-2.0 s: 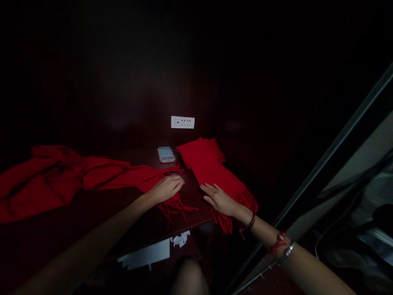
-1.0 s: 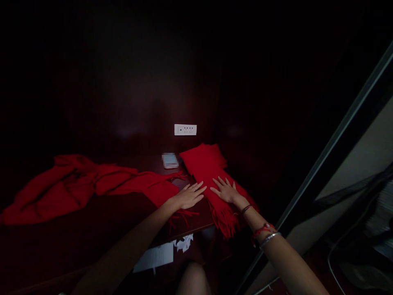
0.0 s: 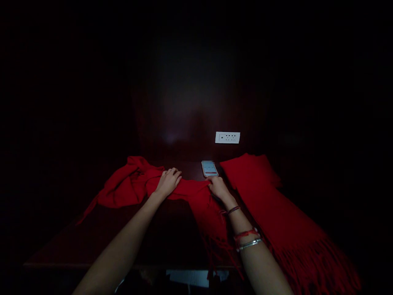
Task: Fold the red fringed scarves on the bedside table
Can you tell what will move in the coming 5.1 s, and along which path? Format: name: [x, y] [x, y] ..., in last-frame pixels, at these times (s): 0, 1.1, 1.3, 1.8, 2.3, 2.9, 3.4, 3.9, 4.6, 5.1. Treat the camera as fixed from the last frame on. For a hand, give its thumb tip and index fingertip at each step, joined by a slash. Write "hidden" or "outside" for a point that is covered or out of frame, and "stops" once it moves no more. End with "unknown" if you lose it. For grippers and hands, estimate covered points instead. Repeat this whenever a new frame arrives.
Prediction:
red fringed scarf: [154, 184] [160, 180] [162, 181] [159, 181] [186, 190] [203, 182] [222, 188] [218, 190] [212, 185] [228, 187]
left hand: [181, 178]/[181, 174] [182, 179]/[186, 176] [181, 178]/[186, 174] [183, 177]/[185, 175] [174, 178]/[179, 176] [168, 176]/[175, 168] [183, 180]/[186, 174] [164, 177]/[166, 174] [161, 164]/[166, 165] [181, 185]/[182, 188]
right hand: [210, 184]/[204, 183] [189, 192]/[190, 178] [196, 178]/[195, 181] [209, 171]/[207, 172] [225, 171]/[231, 159] [250, 167]/[250, 165] [195, 183]/[193, 181] unknown

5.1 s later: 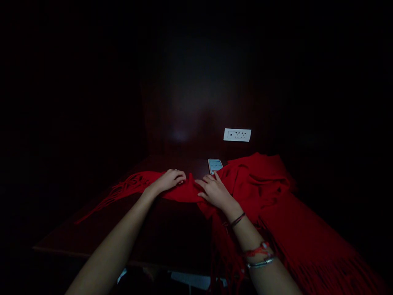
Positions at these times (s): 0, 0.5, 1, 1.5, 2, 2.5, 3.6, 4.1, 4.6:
red fringed scarf: [236, 187] [223, 190] [210, 195] [216, 195] [205, 195] [195, 192] [189, 183] [190, 192] [186, 193]
left hand: [186, 182]/[187, 184] [170, 169]/[173, 169] [166, 159]/[166, 161] [177, 183]/[182, 181] [195, 190]/[201, 183] [186, 179]/[191, 166] [183, 171]/[184, 171] [193, 178]/[197, 179] [186, 181]/[196, 173]
right hand: [203, 186]/[197, 183] [264, 164]/[261, 158] [219, 178]/[216, 179] [237, 172]/[237, 170] [227, 184]/[231, 176] [216, 183]/[213, 181] [223, 188]/[220, 184] [212, 184]/[207, 180] [194, 208]/[191, 188]

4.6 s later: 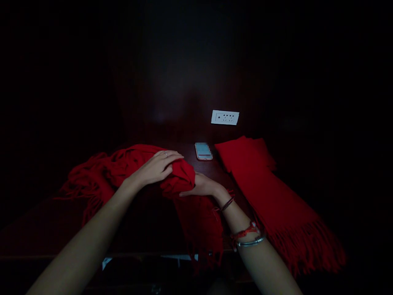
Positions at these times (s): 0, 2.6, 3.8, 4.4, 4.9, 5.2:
red fringed scarf: [172, 179] [191, 173] [188, 173] [169, 171] [163, 171] [164, 172]
left hand: [172, 165]/[182, 157] [156, 113]/[153, 112] [186, 184]/[185, 180] [197, 174]/[208, 174] [203, 176]/[206, 171] [199, 175]/[212, 172]
right hand: [181, 192]/[178, 173] [288, 123]/[289, 120] [267, 164]/[266, 163] [243, 199]/[239, 181] [248, 175]/[244, 174] [253, 178]/[251, 180]

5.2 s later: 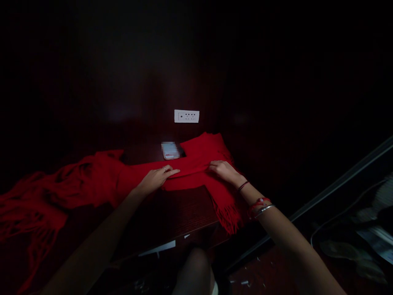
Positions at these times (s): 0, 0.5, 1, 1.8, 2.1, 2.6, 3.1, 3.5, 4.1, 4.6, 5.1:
red fringed scarf: [128, 180] [128, 183] [131, 182] [127, 183] [129, 186] [129, 187] [109, 177] [127, 182] [127, 194] [102, 184] [101, 183]
left hand: [166, 175]/[178, 171] [171, 184]/[188, 179] [169, 179]/[183, 179] [172, 173]/[177, 168] [191, 179]/[190, 161] [188, 163]/[193, 164] [142, 154]/[150, 153] [117, 164]/[126, 159] [142, 169]/[143, 167] [154, 172]/[155, 167] [147, 167]/[150, 167]
right hand: [211, 170]/[210, 171] [207, 180]/[207, 180] [211, 172]/[209, 172] [213, 168]/[212, 167] [208, 165]/[205, 160] [210, 165]/[209, 165] [186, 157]/[185, 157] [162, 164]/[157, 163] [167, 163]/[163, 163] [161, 165]/[158, 166] [176, 150]/[175, 148]

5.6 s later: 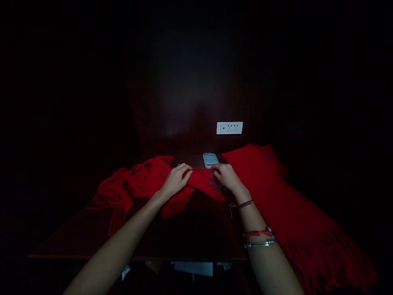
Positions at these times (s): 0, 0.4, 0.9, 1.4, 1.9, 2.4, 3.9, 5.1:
left hand: [191, 170]/[193, 171] [193, 173]/[196, 172] [193, 174]/[197, 172] [195, 175]/[195, 174] [192, 175]/[196, 174] [197, 176]/[198, 176] [191, 178]/[195, 172] [197, 174]/[198, 175]
right hand: [216, 171]/[210, 170] [199, 179]/[196, 171] [208, 171]/[203, 171] [203, 174]/[203, 175] [203, 175]/[201, 172] [205, 174]/[205, 175] [220, 163]/[216, 163] [210, 170]/[209, 172]

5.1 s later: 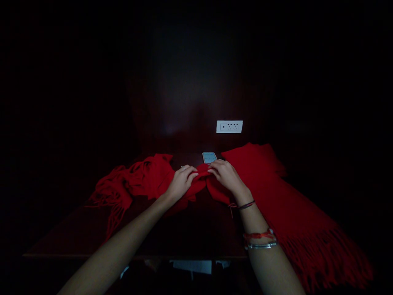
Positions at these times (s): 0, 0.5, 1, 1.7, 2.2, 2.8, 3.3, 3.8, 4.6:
red fringed scarf: [160, 177] [167, 182] [201, 173] [200, 174] [201, 154] [212, 163] [189, 177] [220, 173] [217, 181]
left hand: [197, 173]/[198, 174] [204, 182]/[202, 170] [206, 153]/[207, 159] [190, 154]/[191, 156] [181, 143]/[182, 142] [198, 167]/[199, 164] [217, 182]/[219, 178] [209, 172]/[218, 165] [206, 179]/[208, 172]
right hand: [209, 169]/[209, 171] [230, 149]/[227, 151] [264, 127]/[261, 131] [266, 135]/[263, 141] [267, 114]/[260, 118] [291, 93]/[278, 98] [316, 80]/[301, 80] [331, 99]/[317, 99] [331, 103]/[320, 103]

